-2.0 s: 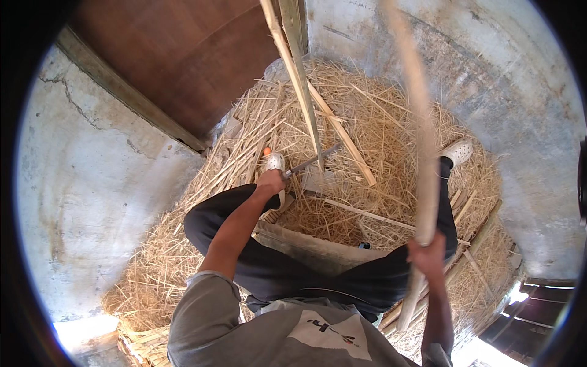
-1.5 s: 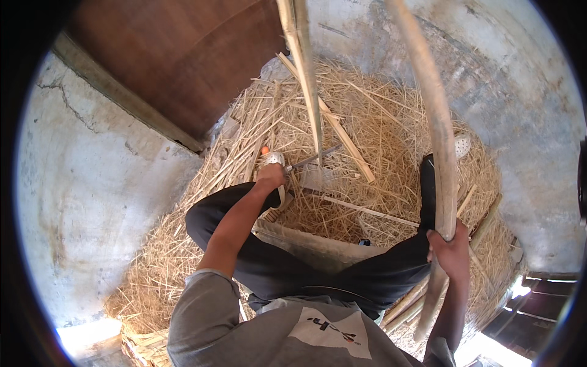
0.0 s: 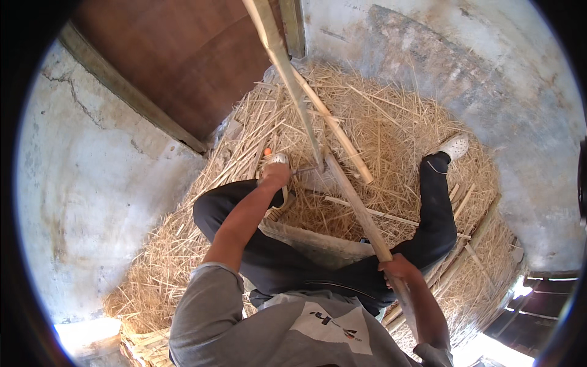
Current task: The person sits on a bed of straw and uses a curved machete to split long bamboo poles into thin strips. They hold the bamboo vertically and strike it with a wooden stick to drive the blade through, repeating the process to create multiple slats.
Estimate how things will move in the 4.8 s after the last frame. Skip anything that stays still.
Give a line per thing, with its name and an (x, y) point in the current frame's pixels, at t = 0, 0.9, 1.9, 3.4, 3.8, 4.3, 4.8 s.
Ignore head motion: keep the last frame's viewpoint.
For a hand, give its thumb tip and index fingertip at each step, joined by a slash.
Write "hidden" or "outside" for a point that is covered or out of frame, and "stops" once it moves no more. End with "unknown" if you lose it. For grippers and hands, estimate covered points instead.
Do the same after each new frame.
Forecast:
curved machete with wooden handle: (305, 170) (297, 158) (293, 160) (290, 158) (296, 157) (346, 157) (334, 158)
thick round wooden stick: (374, 234) (474, 249) hidden hidden hidden (457, 265) (457, 265)
thin bamboo slat: (289, 78) (197, 159) (189, 169) (497, 108) (479, 95) (418, 55) (471, 103)
thin bamboo slat: (283, 73) (222, 121) (221, 126) (223, 126) (220, 113) (371, 9) (477, 103)
left hand: (286, 179)/(282, 173) (265, 158)/(268, 155) (261, 163)/(264, 159) (265, 134)/(258, 143) (269, 135)/(261, 135) (344, 106)/(342, 96) (407, 173)/(401, 134)
right hand: (383, 264)/(386, 263) (438, 295)/(439, 294) (429, 239)/(438, 232) (462, 187)/(463, 191) (446, 190)/(447, 194) (407, 122)/(406, 120) (484, 96)/(475, 105)

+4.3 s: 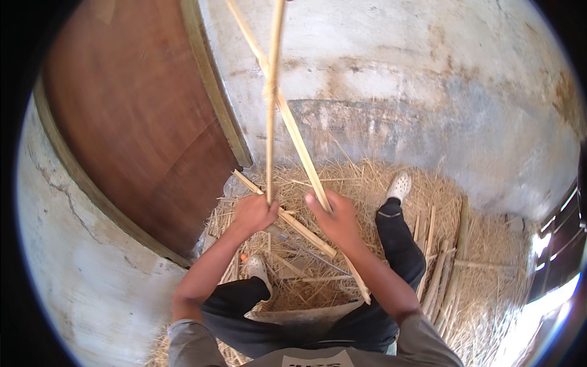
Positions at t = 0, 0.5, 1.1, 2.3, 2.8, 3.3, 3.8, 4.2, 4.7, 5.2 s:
curved machete with wooden handle: (292, 240) (285, 244) (277, 248) (385, 240) (386, 242) (382, 242) (381, 247) stops
thin bamboo slat: (301, 147) (353, 157) (520, 208) (435, 258) (435, 258) hidden hidden hidden hidden hidden
thin bamboo slat: (271, 119) (352, 156) (517, 206) (435, 267) (435, 267) hidden hidden hidden hidden hidden
left hand: (275, 204)/(273, 195) (335, 233)/(320, 207) (231, 223)/(229, 236) (379, 271)/(369, 265) (331, 254)/(325, 250) (335, 277)/(331, 269) (241, 360)/(246, 364) outside outside outside
right hand: (306, 200)/(311, 197) (348, 150)/(349, 160) (509, 204)/(508, 212) (366, 277)/(367, 270) (378, 285)/(377, 282) (380, 280)/(380, 276) (381, 278)/(379, 276) stops

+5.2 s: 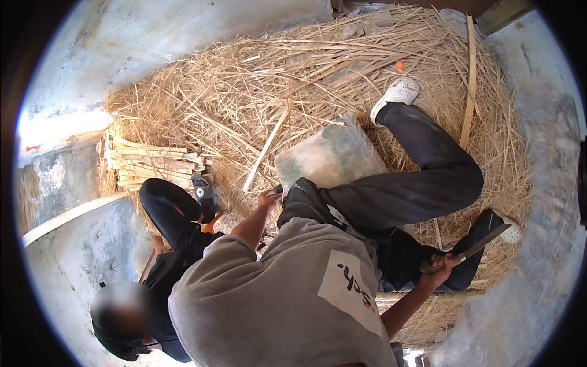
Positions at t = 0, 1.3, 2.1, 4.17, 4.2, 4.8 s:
small black device: (277, 190) (292, 176) (309, 166) (329, 158) (329, 158) (326, 162)
left hand: (281, 194)/(275, 191) (291, 186)/(289, 175) (301, 177)/(299, 153) (319, 158)/(316, 146) (319, 157)/(315, 145) (319, 137)/(310, 124)
right hand: (447, 256)/(447, 255) (444, 256)/(445, 252) (442, 255)/(442, 252) (435, 253)/(437, 250) stops

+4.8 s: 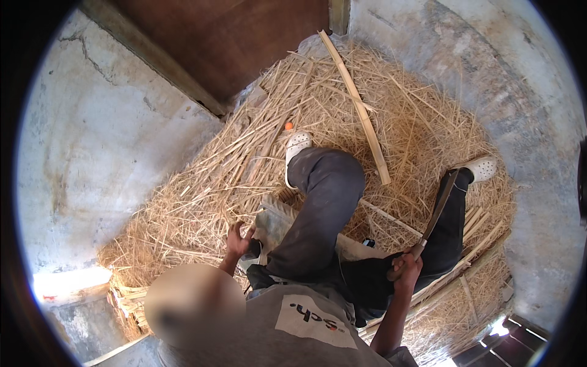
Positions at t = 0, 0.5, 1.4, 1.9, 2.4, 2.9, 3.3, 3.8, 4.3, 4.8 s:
curved machete with wooden handle: (434, 217) (436, 215) (435, 218) (441, 217) (442, 219) (446, 220) (455, 220) (523, 191) (474, 218) (536, 213)
wide half-split bamboo piece: (359, 105) (359, 105) (362, 98) (354, 74) outside (357, 21) (369, 4) (387, 40) (344, 86) (427, 63)
left hand: (253, 228)/(243, 222) (410, 147)/(406, 141) (379, 134)/(367, 135) (389, 160)/(382, 155) (389, 58)/(373, 50) (393, 61)/(373, 49) (397, 62)/(382, 60) (383, 86)/(377, 81) (376, 111)/(367, 113) (397, 118)/(391, 105)
right hand: (405, 255)/(406, 251) (404, 255)/(406, 250) (402, 257)/(404, 253) (404, 254)/(407, 251) (406, 248)/(407, 247) (408, 248)/(409, 247) (408, 261)/(410, 259) (398, 320)/(419, 301) (409, 287)/(421, 273) (405, 319)/(425, 299)

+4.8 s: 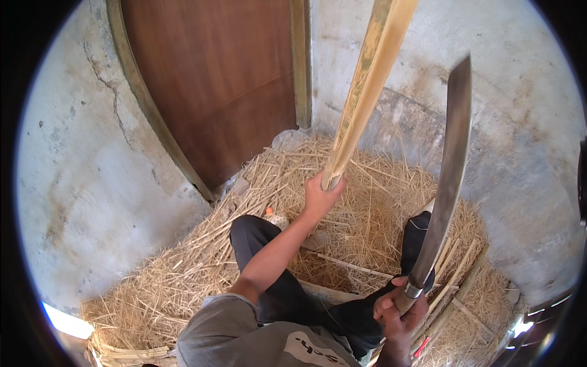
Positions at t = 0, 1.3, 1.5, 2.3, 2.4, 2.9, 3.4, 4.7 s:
curved machete with wooden handle: (447, 188) (417, 103) (415, 101) (380, 84) (363, 73) (335, 59) (279, 34) (225, 10)
wide half-split bamboo piece: (349, 138) (351, 122) (349, 120) (332, 122) (330, 120) (344, 101) (331, 127) (318, 122)
left hand: (344, 178)/(339, 170) (342, 176)/(337, 169) (340, 175)/(335, 168) (315, 196)/(299, 142) (311, 221)/(302, 138) (324, 247)/(283, 148) (206, 155)/(209, 111) (137, 86)/(156, 72)
right hand: (384, 300)/(394, 281) (378, 254)/(390, 229) (382, 255)/(392, 230) (357, 208)/(355, 193) (341, 188)/(336, 176) (306, 155)/(291, 148) (426, 204)/(428, 183) (402, 332)/(402, 330)

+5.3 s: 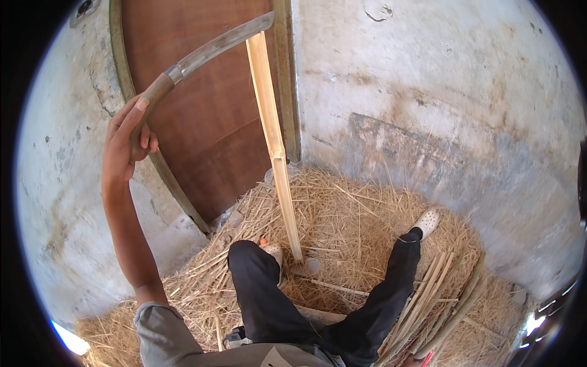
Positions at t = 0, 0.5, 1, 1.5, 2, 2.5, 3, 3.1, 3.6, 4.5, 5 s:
curved machete with wooden handle: (197, 59) (226, 44) (233, 39) (225, 44) (246, 64) (257, 94) (255, 115) (253, 116) (254, 133) (254, 145) (257, 145)
thick round wooden stick: hidden (521, 154) (455, 99) (453, 112) (506, 93) (508, 105) (426, 154) (458, 116) (407, 181) (485, 132) (427, 188)
wide half-split bamboo piece: (277, 154) (289, 156) (288, 155) (280, 157) (292, 150) (298, 148) (294, 150) (292, 147) (296, 148) stops
left hand: (140, 99)/(154, 93) (170, 75)/(189, 71) (172, 65)/(190, 63) (172, 68)/(186, 70) (184, 78)/(197, 78) (201, 104)/(211, 107) (207, 126)/(215, 126) (207, 128)/(214, 129) (213, 146)/(219, 144) (213, 155)/(219, 154) (216, 155)/(222, 157)
right hand: (418, 350)/(431, 349) (506, 226)/(521, 196) (464, 129)/(461, 101) (464, 126)/(467, 106) (485, 96)/(490, 86) (496, 107)/(499, 90) (431, 181)/(430, 160) (459, 145)/(459, 126) (413, 214)/(414, 196) (467, 153)/(475, 139) (429, 216)/(439, 194)

